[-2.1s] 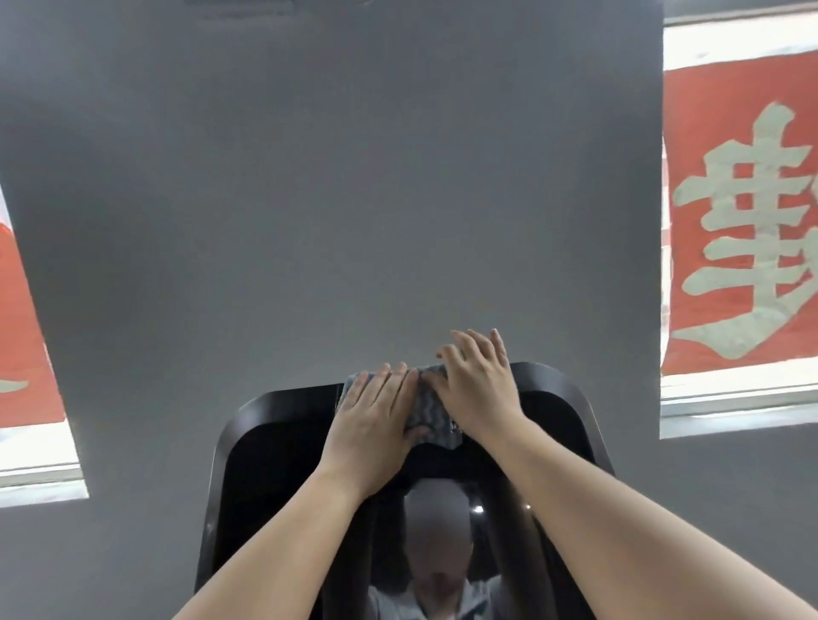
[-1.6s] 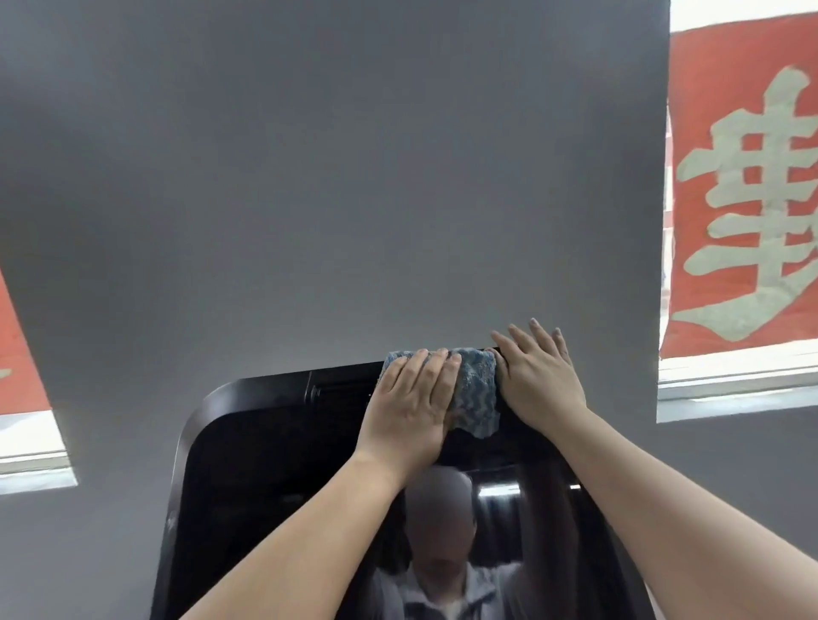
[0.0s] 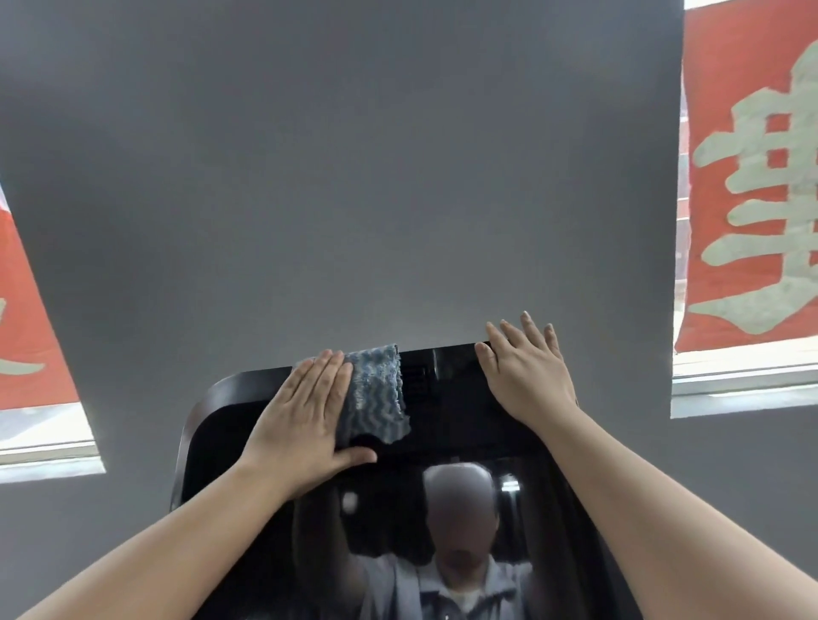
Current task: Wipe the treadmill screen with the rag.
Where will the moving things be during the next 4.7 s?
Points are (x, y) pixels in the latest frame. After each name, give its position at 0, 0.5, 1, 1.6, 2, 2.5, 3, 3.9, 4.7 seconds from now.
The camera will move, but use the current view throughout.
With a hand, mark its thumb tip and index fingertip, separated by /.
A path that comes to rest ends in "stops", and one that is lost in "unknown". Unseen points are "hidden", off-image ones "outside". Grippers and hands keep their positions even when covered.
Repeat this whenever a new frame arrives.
blue wavy-patterned rag: (360, 396) (364, 397) (358, 396) (253, 408) (172, 475) (228, 475) (210, 528) outside outside
left hand: (374, 446)/(334, 370) (373, 448)/(344, 372) (329, 360)/(322, 339) (189, 378)/(191, 379) (101, 448)/(108, 448) (209, 444)/(165, 430) (184, 523)/(153, 493) (187, 593)/(131, 559) outside
right hand: (485, 343)/(492, 321) (483, 344)/(491, 320) (398, 343)/(415, 309) (300, 369)/(302, 364) (196, 425)/(219, 420) (203, 421)/(196, 402) (142, 490)/(184, 436) (124, 504)/(162, 429) outside/(136, 558)

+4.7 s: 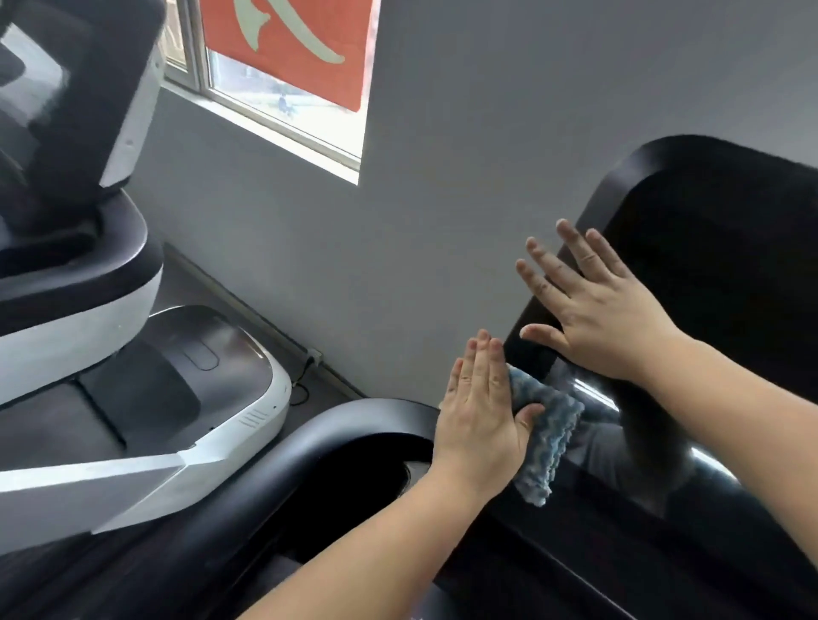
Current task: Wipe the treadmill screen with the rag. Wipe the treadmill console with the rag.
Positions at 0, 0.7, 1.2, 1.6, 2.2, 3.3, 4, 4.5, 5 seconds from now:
blue wavy-patterned rag: (534, 428) (511, 471) (543, 420) (511, 458) (537, 543) outside outside outside outside
left hand: (536, 405)/(488, 342) (514, 445)/(472, 379) (551, 399)/(508, 324) (525, 436)/(482, 362) (468, 473)/(474, 469) outside outside outside outside
right hand: (521, 324)/(528, 260) (518, 326)/(524, 254) (530, 305)/(535, 253) (548, 456)/(562, 446) (643, 578)/(639, 573) outside outside outside outside

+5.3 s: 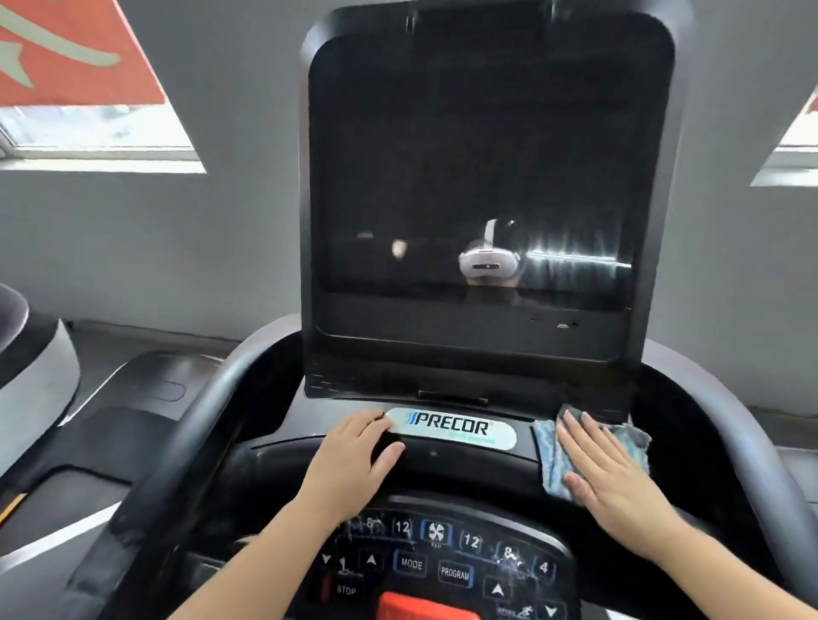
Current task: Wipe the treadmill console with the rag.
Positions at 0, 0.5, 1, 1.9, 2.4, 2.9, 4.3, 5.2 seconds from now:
blue wavy-patterned rag: (588, 456) (419, 420) (547, 449) (365, 417) (322, 418) (372, 423) (308, 393) (329, 392)
left hand: (397, 444)/(390, 420) (381, 443)/(383, 429) (381, 442)/(380, 430) (283, 477)/(264, 431) (288, 477)/(263, 428) (280, 478)/(263, 428) (296, 476)/(268, 439) (304, 419)/(280, 393)
right hand: (568, 467)/(563, 421) (400, 433)/(396, 393) (531, 464)/(529, 420) (348, 438)/(357, 402) (291, 436)/(317, 408) (346, 440)/(365, 408) (298, 414)/(311, 383) (323, 422)/(329, 385)

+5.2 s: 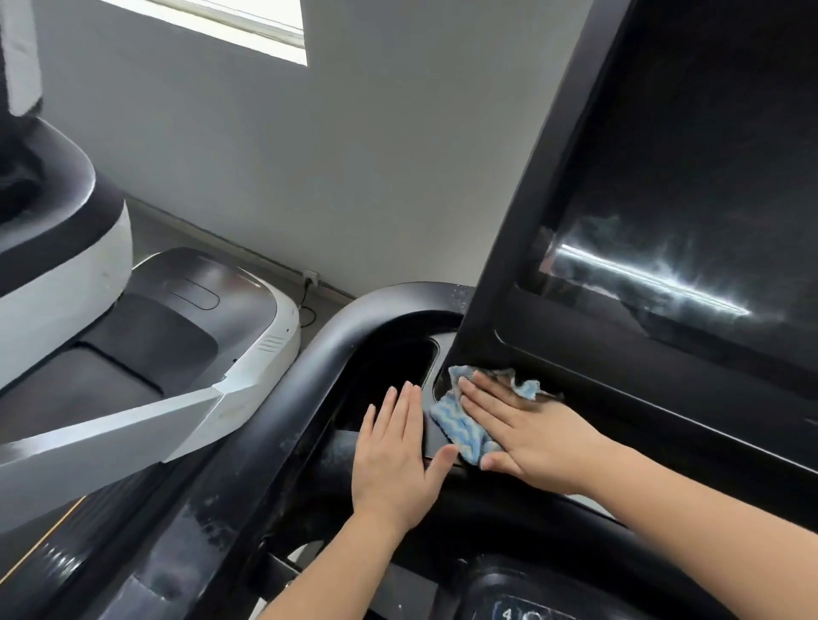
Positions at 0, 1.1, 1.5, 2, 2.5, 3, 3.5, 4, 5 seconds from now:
blue wavy-patterned rag: (483, 412) (511, 428) (507, 424) (515, 430) (523, 432) (502, 428) (629, 481) (738, 536) outside
left hand: (452, 440)/(411, 388) (458, 449)/(402, 391) (458, 449)/(404, 394) (457, 444)/(406, 393) (457, 442)/(407, 394) (457, 440)/(410, 398) (457, 445)/(415, 395) (605, 491)/(561, 413) (611, 489)/(578, 426)
right hand: (474, 450)/(471, 395) (491, 478)/(493, 406) (486, 446)/(492, 397) (501, 461)/(487, 395) (567, 385)/(548, 339) (492, 464)/(471, 403) (625, 514)/(596, 446) (716, 559)/(681, 476) (816, 606)/(784, 519)

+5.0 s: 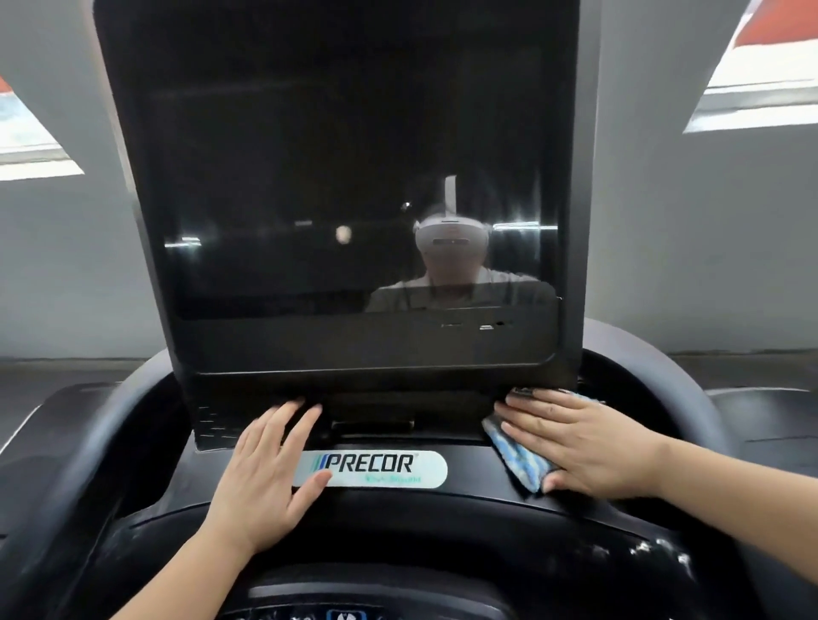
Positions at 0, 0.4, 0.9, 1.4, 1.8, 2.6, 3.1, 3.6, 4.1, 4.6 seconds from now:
blue wavy-patterned rag: (534, 441) (448, 450) (389, 451) (511, 449) (444, 450) (604, 528) (646, 556) (653, 570) (630, 569) (610, 597)
left hand: (327, 462)/(312, 415) (326, 463)/(309, 423) (327, 465)/(311, 427) (326, 467)/(313, 421) (327, 464)/(313, 424) (326, 464)/(315, 428) (348, 469)/(322, 421) (435, 506)/(415, 442) stops
right hand: (533, 477)/(505, 411) (446, 475)/(427, 406) (386, 475)/(372, 411) (499, 478)/(493, 413) (435, 481)/(432, 412) (578, 556)/(605, 492) (620, 573)/(649, 524) (618, 596)/(656, 544) (589, 591)/(629, 530) outside/(610, 562)

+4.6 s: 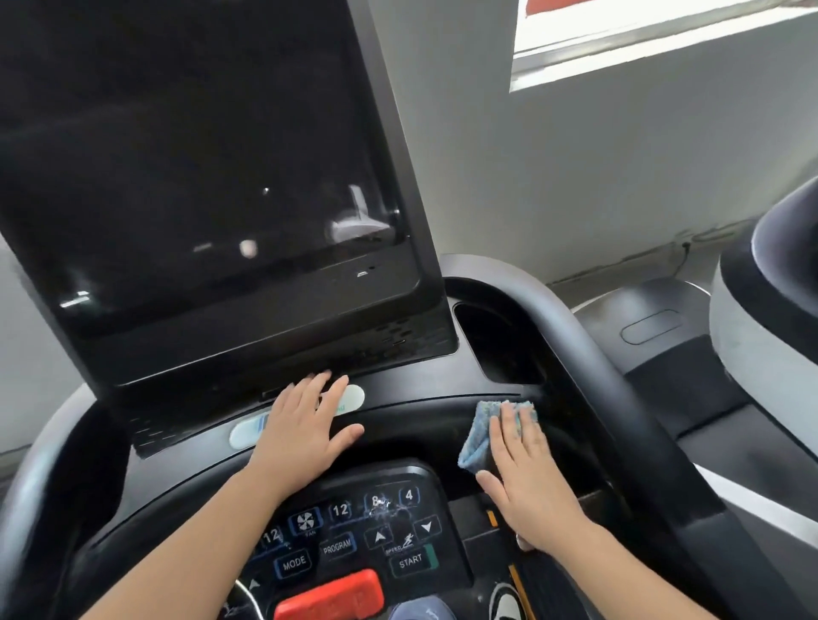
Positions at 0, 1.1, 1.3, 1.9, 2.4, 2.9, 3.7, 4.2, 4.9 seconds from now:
blue wavy-patterned rag: (496, 437) (502, 419) (464, 405) (310, 494) (152, 619) outside (291, 602) (299, 553) (305, 549)
left hand: (358, 420)/(338, 387) (384, 417)/(362, 374) (456, 451)/(427, 386) (261, 501)/(294, 459) outside outside (177, 615)/(166, 610) (187, 552)/(169, 525) outside/(113, 612)
right hand: (482, 465)/(498, 419) (510, 420)/(500, 397) (476, 409)/(465, 374) (308, 497)/(294, 461) (303, 551)/(291, 556) outside (364, 532)/(377, 539) (292, 548)/(282, 496) (205, 589)/(206, 513)

